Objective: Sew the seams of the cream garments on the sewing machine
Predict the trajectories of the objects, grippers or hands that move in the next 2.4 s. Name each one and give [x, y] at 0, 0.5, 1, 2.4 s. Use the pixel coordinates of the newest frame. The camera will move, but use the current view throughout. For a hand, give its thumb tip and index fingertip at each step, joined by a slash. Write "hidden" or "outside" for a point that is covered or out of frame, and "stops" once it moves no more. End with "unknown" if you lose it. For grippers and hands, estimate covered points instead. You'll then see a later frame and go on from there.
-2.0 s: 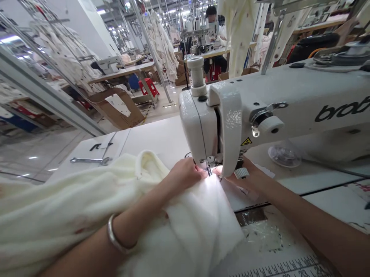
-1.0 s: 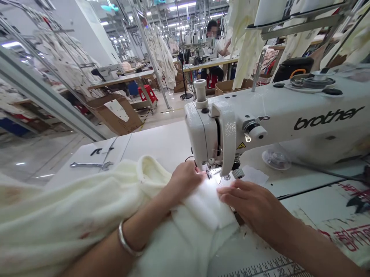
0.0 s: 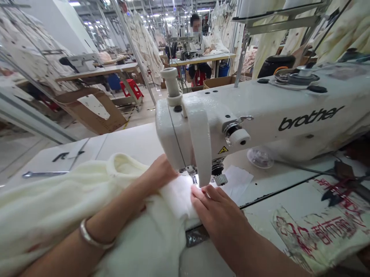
cream printed garment: [92, 212] [34, 253] hidden hidden
right hand: [204, 205]/[191, 198] [211, 212]/[190, 202] unknown

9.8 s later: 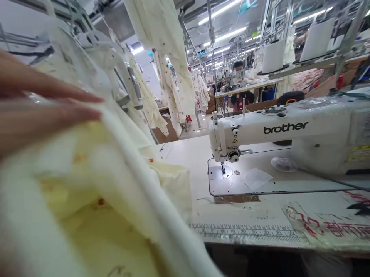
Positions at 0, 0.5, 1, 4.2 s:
cream printed garment: hidden [151, 172] [171, 170] [162, 169]

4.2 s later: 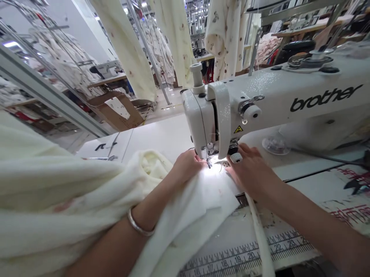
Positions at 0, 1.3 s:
cream printed garment: [104, 200] [115, 200]
right hand: [233, 169]/[222, 167] [243, 181]/[225, 186]

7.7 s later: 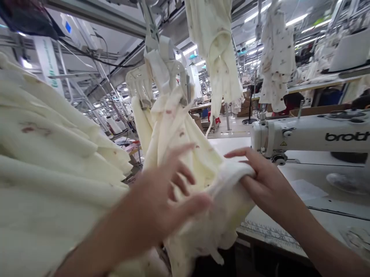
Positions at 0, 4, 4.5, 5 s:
cream printed garment: [194, 173] [196, 179] [185, 143] [189, 162]

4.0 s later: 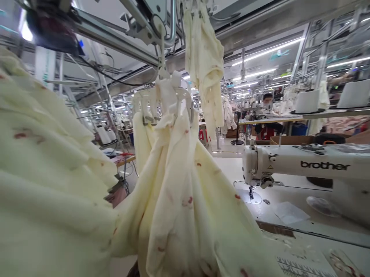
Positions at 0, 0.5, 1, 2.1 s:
cream printed garment: [188, 200] [180, 161] [183, 181] [190, 191]

